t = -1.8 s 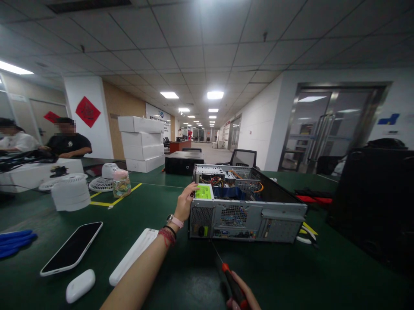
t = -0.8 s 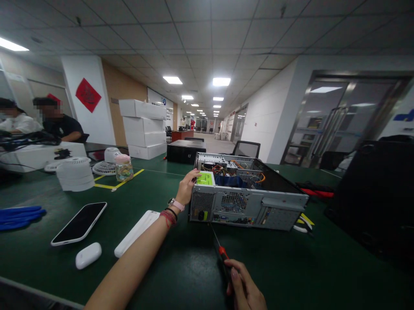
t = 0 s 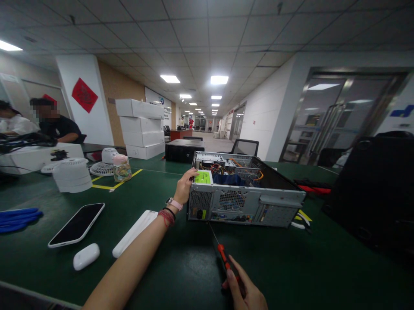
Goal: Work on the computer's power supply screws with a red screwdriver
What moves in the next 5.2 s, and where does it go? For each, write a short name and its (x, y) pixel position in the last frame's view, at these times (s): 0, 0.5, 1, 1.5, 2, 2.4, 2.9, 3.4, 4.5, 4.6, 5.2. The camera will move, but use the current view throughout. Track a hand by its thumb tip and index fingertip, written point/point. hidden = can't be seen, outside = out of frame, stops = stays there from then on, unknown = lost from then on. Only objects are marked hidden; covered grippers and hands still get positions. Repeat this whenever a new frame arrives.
red and black screwdriver: (221, 251) (221, 251) (221, 250) (222, 249) (221, 250) (225, 241) (209, 220) (210, 219) (203, 222) stops
right hand: (230, 267)/(228, 256) (232, 265)/(228, 254) (226, 269)/(224, 253) (233, 266)/(230, 254) (229, 267)/(228, 254) (237, 260)/(238, 245) (217, 242)/(218, 227) (217, 242)/(219, 227) (206, 253)/(202, 230) (205, 254)/(202, 230) (203, 253)/(207, 231)

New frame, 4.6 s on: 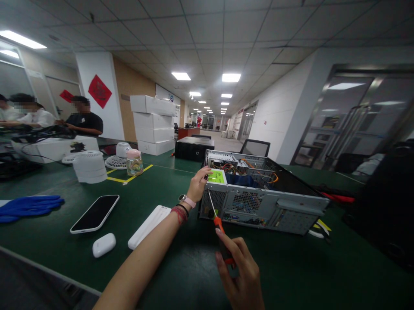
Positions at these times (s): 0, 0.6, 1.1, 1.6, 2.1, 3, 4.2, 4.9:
right hand: (220, 255)/(218, 231) (218, 254)/(223, 232) (223, 253)/(226, 236) (225, 255)/(226, 237) (224, 259)/(223, 238) (228, 258)/(225, 242) (221, 259)/(226, 243) (225, 259)/(226, 243)

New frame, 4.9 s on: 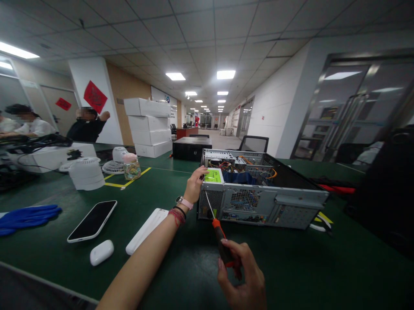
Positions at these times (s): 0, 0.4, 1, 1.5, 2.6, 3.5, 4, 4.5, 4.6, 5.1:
right hand: (223, 260)/(224, 243) (225, 258)/(226, 243) (223, 259)/(223, 242) (222, 260)/(222, 242) (222, 260)/(220, 239) (222, 264)/(220, 242) (227, 261)/(230, 233) (226, 258)/(229, 236) (226, 258)/(228, 236) (211, 263)/(204, 244)

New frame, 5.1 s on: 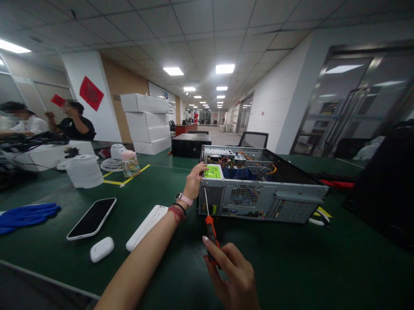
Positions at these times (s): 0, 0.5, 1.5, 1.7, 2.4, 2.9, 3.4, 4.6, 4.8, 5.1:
right hand: (212, 258)/(205, 239) (204, 253)/(193, 239) (202, 245)/(201, 238) (212, 241)/(207, 238) (207, 258)/(211, 212) (216, 249)/(210, 238) (215, 245)/(212, 242) (216, 244)/(215, 238) (216, 243)/(213, 241) (216, 242)/(210, 243)

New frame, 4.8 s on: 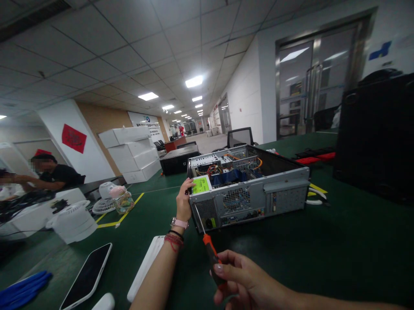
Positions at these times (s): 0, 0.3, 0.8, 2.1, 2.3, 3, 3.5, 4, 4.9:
red and black screwdriver: (208, 241) (206, 243) (208, 242) (208, 248) (213, 244) (218, 242) (218, 242) (218, 242) (225, 240)
right hand: (213, 265)/(215, 262) (214, 264)/(211, 265) (214, 268)/(212, 258) (214, 280)/(210, 272) (216, 276)/(213, 270) (219, 272)/(215, 269) (219, 271)/(215, 268) (219, 271)/(214, 268) (226, 269)/(216, 261)

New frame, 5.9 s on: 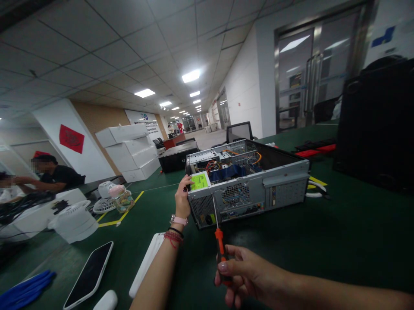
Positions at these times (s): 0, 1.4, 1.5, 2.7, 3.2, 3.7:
right hand: (218, 265)/(216, 258) (218, 255)/(220, 262) (219, 255)/(221, 263) (224, 259)/(212, 259) (220, 261)/(222, 260) (226, 269)/(219, 261)

